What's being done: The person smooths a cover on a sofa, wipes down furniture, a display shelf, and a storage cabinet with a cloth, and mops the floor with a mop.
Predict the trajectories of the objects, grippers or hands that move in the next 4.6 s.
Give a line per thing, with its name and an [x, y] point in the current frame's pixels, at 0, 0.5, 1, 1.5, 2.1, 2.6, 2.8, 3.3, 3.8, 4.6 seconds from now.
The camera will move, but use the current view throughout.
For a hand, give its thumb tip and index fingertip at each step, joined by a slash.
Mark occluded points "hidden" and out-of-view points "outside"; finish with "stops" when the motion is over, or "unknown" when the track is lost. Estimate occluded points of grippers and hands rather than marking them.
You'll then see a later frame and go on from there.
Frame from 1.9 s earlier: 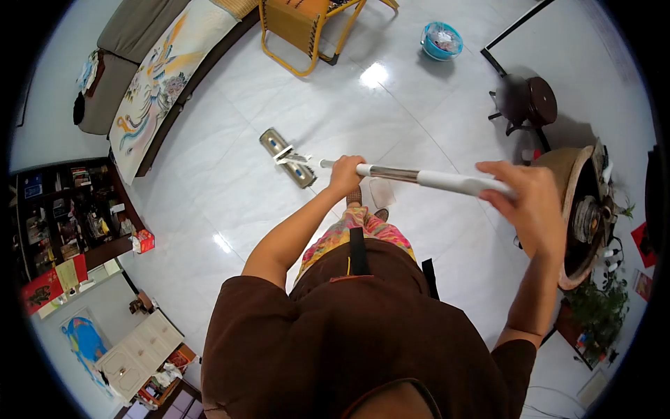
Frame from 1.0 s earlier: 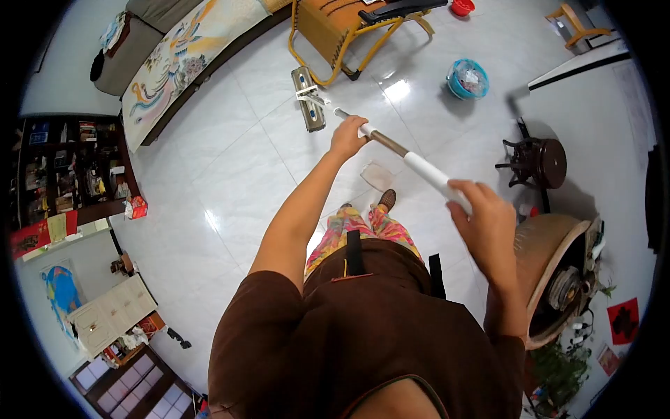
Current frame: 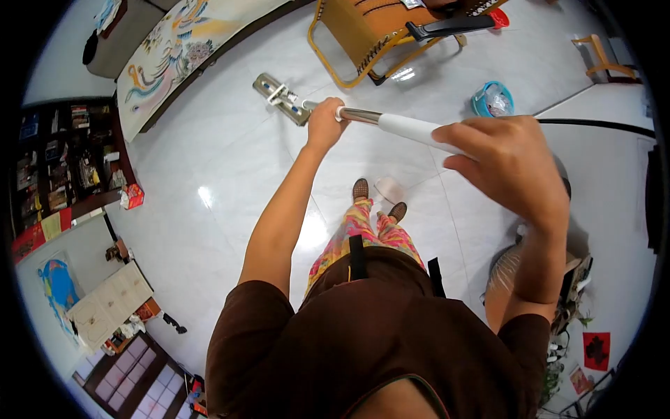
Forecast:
flat mop with white and silver handle: [351, 114] [304, 203] [388, 217] [464, 211] [376, 198] [277, 220] [277, 219] [277, 205] [289, 195] [296, 202]
thin stained white wipe: [389, 190] [389, 190] [389, 190] [389, 190] [389, 190] [389, 190] [389, 190] [374, 158] [431, 126] [500, 100]
left hand: [349, 118]/[343, 111] [308, 201]/[301, 200] [385, 207]/[382, 203] [444, 207]/[442, 201] [352, 192]/[343, 186] [258, 250]/[257, 247] [265, 273]/[262, 267] [283, 262]/[279, 259] [288, 256]/[283, 251] [296, 213]/[287, 210]
right hand: [456, 159]/[457, 141] [369, 212]/[366, 198] [500, 233]/[494, 214] [548, 234]/[550, 216] [435, 225]/[439, 207] [409, 162]/[409, 161] [407, 158]/[406, 157] [390, 156]/[388, 155] [444, 140]/[447, 131] [491, 116]/[494, 108]

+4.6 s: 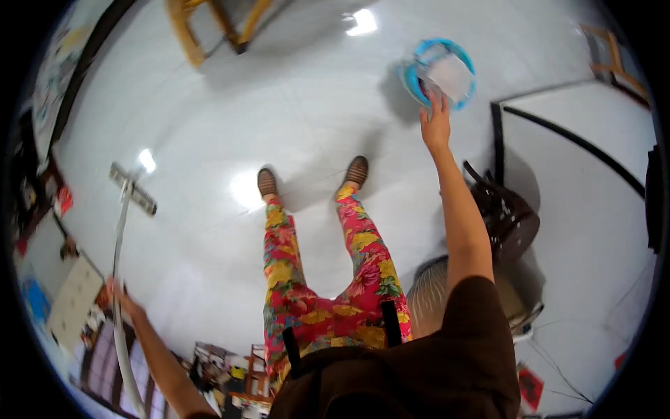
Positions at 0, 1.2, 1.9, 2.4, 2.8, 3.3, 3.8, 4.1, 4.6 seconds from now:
flat mop with white and silver handle: [116, 267] [122, 315] [174, 357] [195, 376] [198, 371] [231, 399] [289, 395] [305, 389] [250, 379]
left hand: [115, 284]/[111, 277] [129, 300]/[124, 293] [175, 323]/[168, 327] [182, 344]/[181, 346] [195, 337]/[190, 339] [195, 385]/[198, 386] [298, 365]/[292, 368] [315, 363]/[311, 364] [225, 351]/[221, 354]

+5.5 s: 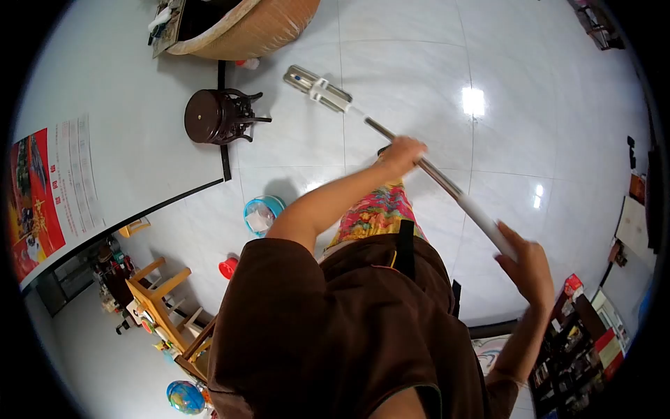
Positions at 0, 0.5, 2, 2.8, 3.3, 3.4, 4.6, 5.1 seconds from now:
flat mop with white and silver handle: [427, 168] [412, 123] [338, 135] [435, 112] [527, 132] [529, 126] [491, 83] [562, 146]
left hand: [419, 162]/[426, 153] [406, 123]/[415, 118] [329, 136]/[331, 126] [457, 148]/[461, 145] [520, 178]/[524, 178] [523, 172]/[528, 170] [463, 78]/[472, 74] [531, 177]/[540, 178]
right hand: [499, 260]/[503, 224] [480, 215]/[484, 186] [411, 173]/[396, 149] [544, 247]/[549, 213] [546, 298]/[565, 267] [553, 296]/[573, 261] [535, 155]/[536, 148] [551, 255]/[561, 249]

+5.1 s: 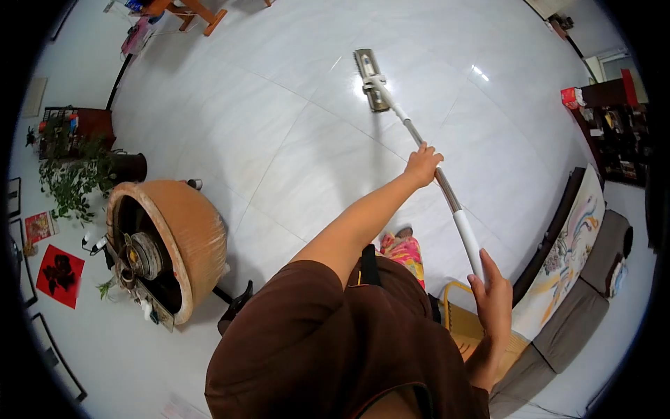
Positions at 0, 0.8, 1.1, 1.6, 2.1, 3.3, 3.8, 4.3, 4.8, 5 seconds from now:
flat mop with white and silver handle: [418, 139] [390, 102] [302, 87] [264, 55] [342, 46] [192, 61] [189, 53] [230, 19] [253, 37] [232, 36]
left hand: [433, 173]/[439, 162] [387, 122]/[383, 117] [302, 106]/[291, 95] [269, 78]/[263, 69] [380, 89]/[376, 78] [210, 78]/[205, 70] [206, 66]/[200, 57] [256, 49]/[260, 38] [280, 76]/[278, 69] [259, 74]/[257, 68]
right hand: [472, 276]/[484, 252] [505, 127]/[488, 101] [364, 83]/[356, 71] [301, 36]/[303, 32] [431, 101]/[437, 86] [203, 38]/[206, 32] [189, 44]/[194, 38] [213, 49]/[225, 39] [192, 93]/[220, 62] [188, 70]/[215, 47]

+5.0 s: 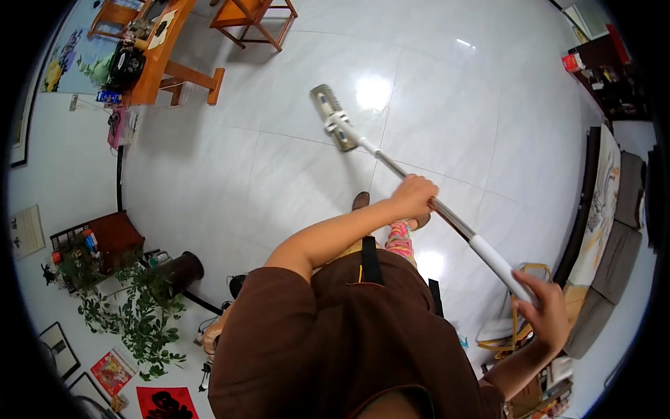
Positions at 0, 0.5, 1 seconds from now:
flat mop with white and silver handle: [401, 173] [364, 151] [399, 128]
left hand: [433, 207]/[429, 199] [355, 149]/[352, 131] [385, 131]/[394, 116]
right hand: [514, 309]/[520, 274] [424, 210]/[424, 196] [436, 203]/[436, 190]

